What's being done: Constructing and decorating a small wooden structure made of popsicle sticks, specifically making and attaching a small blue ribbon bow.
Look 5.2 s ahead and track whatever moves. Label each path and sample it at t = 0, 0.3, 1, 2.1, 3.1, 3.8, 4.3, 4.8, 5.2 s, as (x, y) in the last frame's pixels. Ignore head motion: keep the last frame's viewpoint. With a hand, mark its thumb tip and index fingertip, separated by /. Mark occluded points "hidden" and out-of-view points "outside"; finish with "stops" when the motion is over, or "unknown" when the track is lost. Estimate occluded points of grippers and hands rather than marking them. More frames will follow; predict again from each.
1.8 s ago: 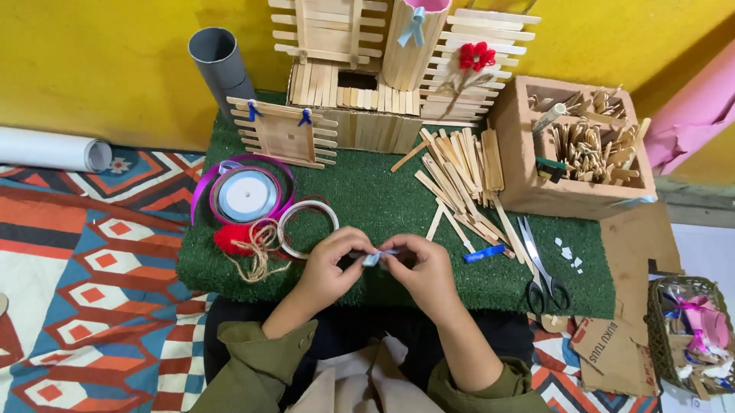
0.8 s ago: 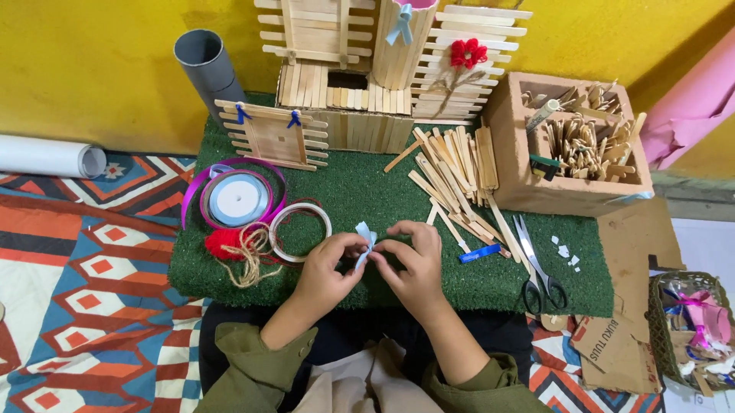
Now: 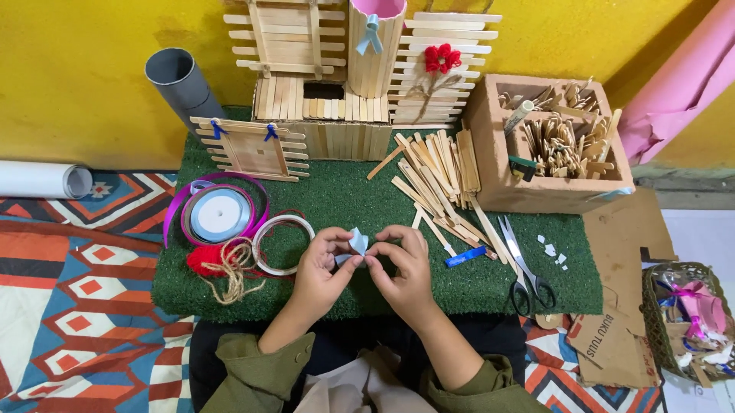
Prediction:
light blue ribbon bow: (357, 243) (358, 245) (355, 243) (372, 239) (369, 238) (366, 239) (368, 241) (360, 237) (360, 237)
dark blue ribbon piece: (465, 256) (465, 256) (465, 256) (465, 256) (557, 245) (551, 244) stops
left hand: (363, 258)/(352, 236) (360, 257)/(350, 234) (350, 257)/(344, 226) (371, 254)/(376, 241) (365, 250)/(371, 238) (360, 248)/(360, 224) (368, 259)/(355, 230) (304, 269)/(310, 245) (285, 261)/(282, 229)
right hand: (365, 255)/(368, 255) (381, 250)/(381, 256) (580, 252)/(580, 256) (571, 255)/(568, 246) (568, 252)/(572, 245) (558, 253)/(569, 245) (568, 258)/(570, 237) (557, 268)/(564, 240) (530, 297)/(531, 276)

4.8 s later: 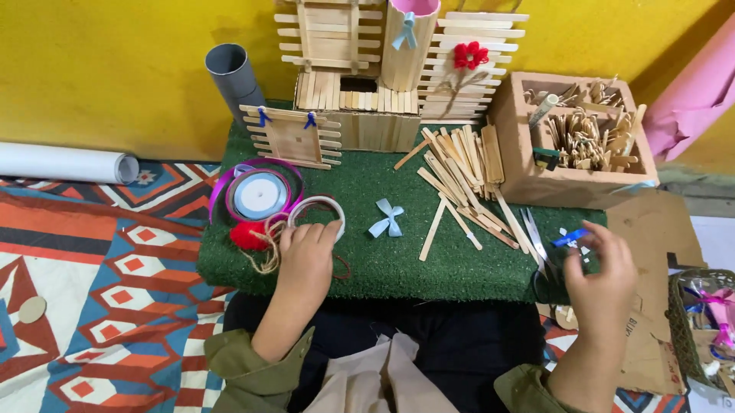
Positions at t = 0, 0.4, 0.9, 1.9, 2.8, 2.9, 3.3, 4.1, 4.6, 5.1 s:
white tape roll: (316, 219) (317, 210) (338, 233) (373, 291) (380, 304) (373, 289) (330, 231) (324, 228) stops
black-handled scissors: (541, 259) (540, 258) (544, 265) (432, 285) (431, 278) (461, 261) (552, 258) stops
small white tape piece: hidden hidden hidden hidden hidden hidden hidden (423, 262) (441, 260) (459, 232)
left hand: (332, 244)/(340, 222) (318, 234)/(317, 203) (339, 249)/(317, 197) (376, 296)/(384, 266) (385, 310)/(394, 279) (374, 304)/(383, 258) (345, 251)/(349, 227) (403, 301)/(422, 260) (410, 254)/(395, 208) (395, 221)/(387, 209)
right hand: (578, 253)/(585, 225) (550, 281)/(551, 262) (556, 297)/(559, 277) (448, 322)/(432, 289) (445, 318)/(444, 273) (470, 292)/(470, 256) (533, 278)/(565, 279) (429, 270)/(431, 265) (443, 267)/(445, 259) (459, 238)/(462, 237)

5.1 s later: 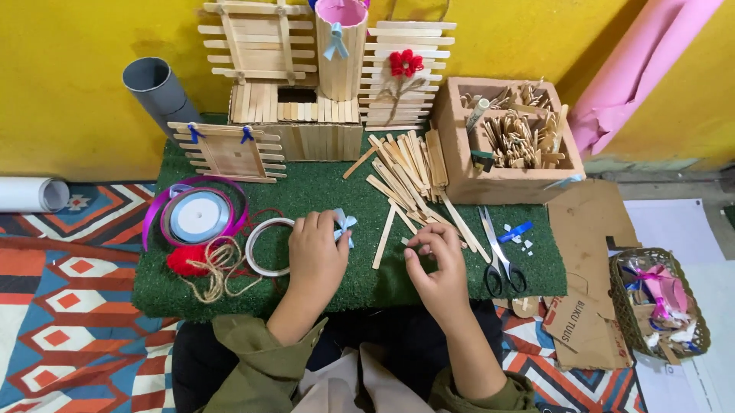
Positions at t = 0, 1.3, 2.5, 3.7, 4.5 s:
light blue ribbon bow: (343, 225) (356, 217) (356, 221) stops
left hand: (346, 235)/(337, 224) (366, 228)/(366, 223) (361, 227)/(362, 228) (356, 227)/(354, 220) (353, 227)/(350, 217)
right hand: (406, 248)/(409, 247) (366, 225)/(368, 228) (366, 227)/(367, 225) (523, 239)/(531, 219) (548, 231)/(546, 223)

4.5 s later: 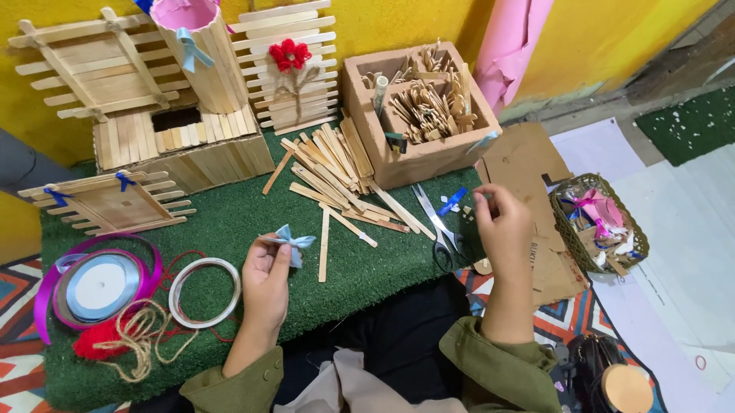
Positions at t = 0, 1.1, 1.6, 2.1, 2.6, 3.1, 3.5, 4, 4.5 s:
left hand: (286, 247)/(280, 238) (301, 248)/(298, 247) (295, 247)/(295, 245) (294, 247)/(293, 244) (299, 251)/(297, 252) (300, 250)/(298, 253) (294, 248)/(292, 253) (302, 252)/(297, 247) (300, 254)/(295, 246)
right hand: (480, 200)/(476, 193) (294, 243)/(292, 241) (292, 247)/(291, 243) (296, 245)/(291, 245) (293, 248)/(292, 245) (293, 249)/(290, 245) (292, 245)/(286, 245) (292, 246)/(289, 242) (295, 250)/(295, 249)

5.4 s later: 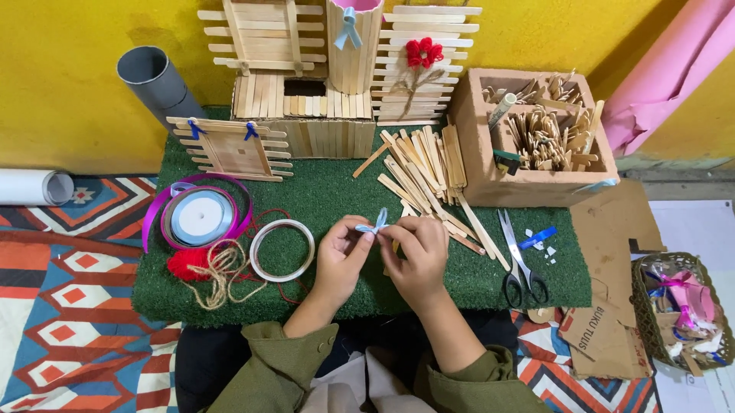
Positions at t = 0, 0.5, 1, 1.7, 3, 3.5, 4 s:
right hand: (380, 231)/(382, 230) (376, 232)/(374, 227) (377, 234)/(375, 228) (379, 234)/(376, 230) (381, 231)/(383, 227) (379, 235)/(405, 193) (386, 237)/(408, 203)

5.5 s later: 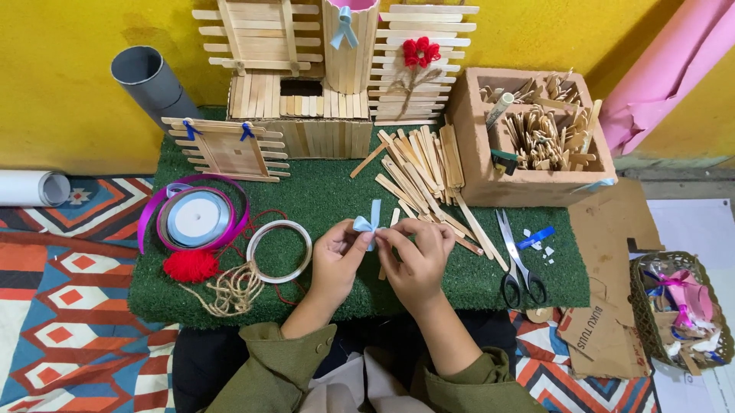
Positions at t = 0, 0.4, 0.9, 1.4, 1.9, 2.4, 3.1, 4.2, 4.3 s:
left hand: (373, 233)/(373, 233) (375, 236)/(375, 238) (376, 239)/(375, 242) (377, 243)/(376, 248) (376, 241)/(373, 246) (379, 243)/(377, 247) (376, 241)/(377, 242) (365, 240)/(367, 223) (365, 241)/(366, 223)
right hand: (379, 231)/(377, 230) (377, 233)/(378, 232) (380, 236)/(379, 235) (382, 242)/(383, 238) (381, 241)/(381, 240) (385, 241)/(383, 240) (382, 239)/(382, 236) (566, 250)/(562, 246) (557, 250)/(558, 256)

